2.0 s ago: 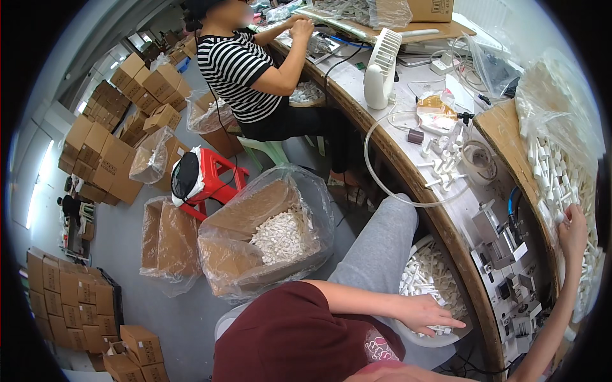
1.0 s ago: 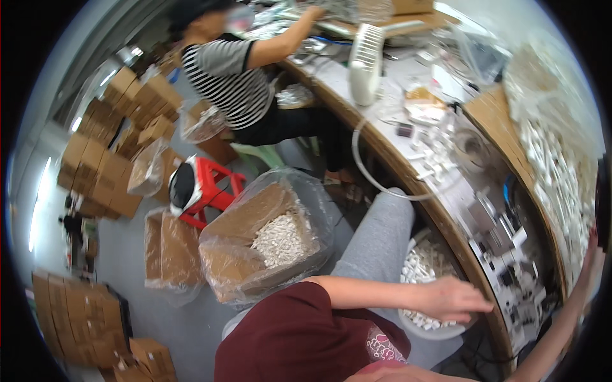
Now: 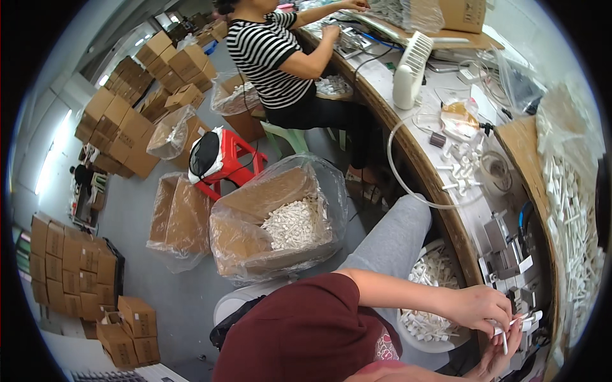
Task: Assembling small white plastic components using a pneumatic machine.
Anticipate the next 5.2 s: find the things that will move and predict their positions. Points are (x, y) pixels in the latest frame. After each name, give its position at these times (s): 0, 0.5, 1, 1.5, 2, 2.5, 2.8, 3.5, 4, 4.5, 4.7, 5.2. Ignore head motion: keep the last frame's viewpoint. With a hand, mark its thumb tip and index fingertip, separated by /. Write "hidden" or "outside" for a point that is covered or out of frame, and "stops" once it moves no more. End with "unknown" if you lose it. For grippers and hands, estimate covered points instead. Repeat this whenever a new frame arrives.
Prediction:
bunch of white plastic stems with caps: (528, 319) (525, 306) (522, 326) (520, 337) (506, 347) (495, 351) (494, 349) (499, 349) (514, 343) (501, 355) stops
white plastic stem with cap: (504, 338) (516, 301) (512, 300) (510, 318) (513, 307) (515, 297) (515, 292) (515, 297) (504, 335) (513, 306) (516, 296) (516, 292)
left hand: (487, 338)/(500, 330) (490, 323)/(506, 313) (486, 320)/(501, 311) (483, 331)/(494, 326) (490, 315)/(505, 308) (488, 313)/(501, 309) (490, 308)/(501, 304) (490, 324)/(498, 319) (475, 348)/(490, 343) (490, 314)/(498, 309) (491, 309)/(500, 307) (490, 308)/(500, 304)
right hand: (516, 324)/(512, 316) (515, 319)/(513, 304) (511, 319)/(509, 309) (508, 329)/(508, 319) (502, 344)/(503, 335) (492, 349)/(493, 343) (490, 345)/(490, 339) (501, 351)/(502, 342) (510, 343)/(509, 331) (499, 351)/(503, 343) (497, 352)/(498, 345) (498, 348)/(497, 342)

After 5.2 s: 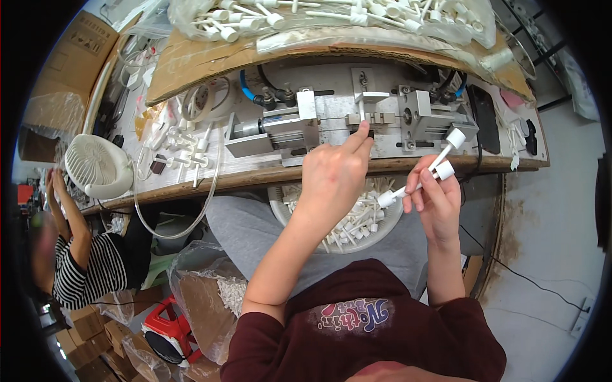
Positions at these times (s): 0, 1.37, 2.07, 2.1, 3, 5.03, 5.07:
bunch of white plastic stems with caps: (432, 170) (453, 176) (417, 182) (416, 182) (437, 167) hidden hidden
white plastic stem with cap: hidden (362, 113) (364, 146) (364, 146) hidden hidden hidden
white plastic stem with cap: hidden hidden (403, 205) (401, 203) (362, 114) hidden hidden
white plastic stem with cap: hidden hidden hidden hidden hidden (423, 77) (426, 91)
left hand: (364, 158)/(366, 142) (365, 160)/(370, 142) (390, 227)/(406, 187) (390, 225)/(404, 186) (364, 159)/(368, 141) (394, 81)/(399, 61) (392, 91)/(398, 71)
right hand: (425, 170)/(416, 166) (423, 166)/(420, 148) (405, 170)/(410, 147) (403, 167)/(408, 146) (417, 184)/(433, 145) (392, 122)/(404, 91) (392, 124)/(404, 94)

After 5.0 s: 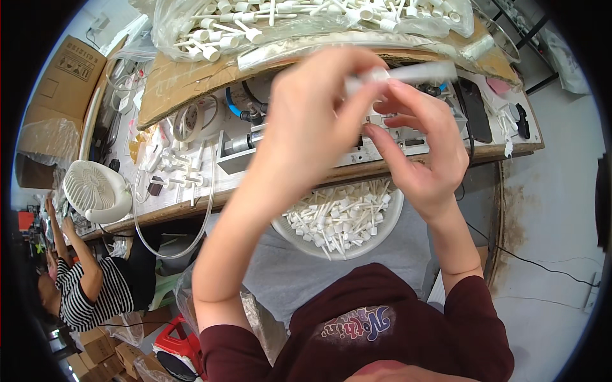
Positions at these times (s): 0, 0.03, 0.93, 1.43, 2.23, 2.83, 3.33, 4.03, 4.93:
white plastic stem with cap: (402, 75) (406, 89) (323, 181) (300, 159) (347, 140) (349, 118) hidden hidden hidden
white plastic stem with cap: hidden hidden (368, 141) (347, 117) hidden hidden hidden hidden hidden
bunch of white plastic stems with caps: hidden hidden hidden hidden hidden (413, 5) (335, 145) (321, 175) (318, 184)
white plastic stem with cap: hidden hidden hidden hidden hidden hidden (360, 143) (353, 143) (348, 140)
left hand: (373, 83)/(376, 63) (372, 94)/(376, 72) (303, 186)/(308, 166) (291, 195)/(279, 150) (351, 178)/(350, 159) (352, 166)/(354, 148) (334, 147)/(363, 130) (320, 171)/(335, 168) (321, 187)/(335, 170)
right hand: (376, 125)/(383, 92) (376, 127)/(383, 95) (370, 173)/(370, 153) (361, 164)/(356, 147) (365, 16)/outside (405, 18)/outside (359, 171)/(348, 146) (367, 177)/(355, 150) (352, 211)/(343, 192)

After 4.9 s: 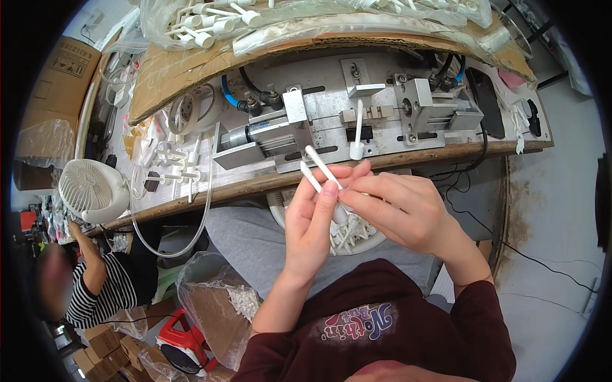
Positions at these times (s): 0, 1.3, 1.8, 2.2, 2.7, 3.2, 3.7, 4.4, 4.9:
bunch of white plastic stems with caps: (324, 181) (346, 150) (357, 106) (358, 105) (377, 143) hidden hidden hidden hidden
bunch of white plastic stems with caps: hidden hidden outside outside outside (396, 139) (420, 156) (423, 182) (432, 177)
white plastic stem with cap: hidden hidden hidden hidden hidden (373, 150) (362, 130) (363, 120) (368, 132)
left hand: (328, 184)/(343, 166) (353, 183)/(347, 159) (363, 157)/(365, 138) (365, 158)/(365, 140) (385, 181)/(382, 156) (386, 181)/(382, 149) (362, 167)/(363, 147) (378, 175)/(377, 151) (370, 175)/(370, 153)
right hand: (360, 211)/(351, 191) outside (379, 1)/outside (385, 0)/outside outside (392, 133)/(375, 124) (411, 143)/(401, 143) (414, 159)/(410, 184) (416, 158)/(404, 156)

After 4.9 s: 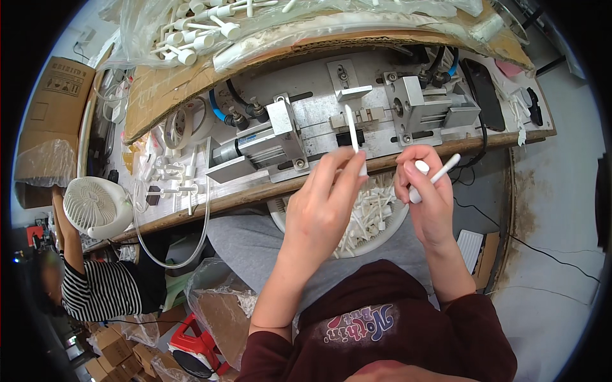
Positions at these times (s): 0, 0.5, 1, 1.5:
bunch of white plastic stems with caps: (427, 179) (437, 192) (411, 254) (444, 223)
white plastic stem with cap: (354, 138) (346, 115) (347, 161) hidden
left hand: (363, 180)/(361, 158) (358, 164)/(358, 145) (395, 229)/(398, 207) (357, 167)/(356, 149)
right hand: (409, 160)/(397, 158) (450, 175)/(427, 149) (396, 256)/(377, 193) (426, 215)/(410, 183)

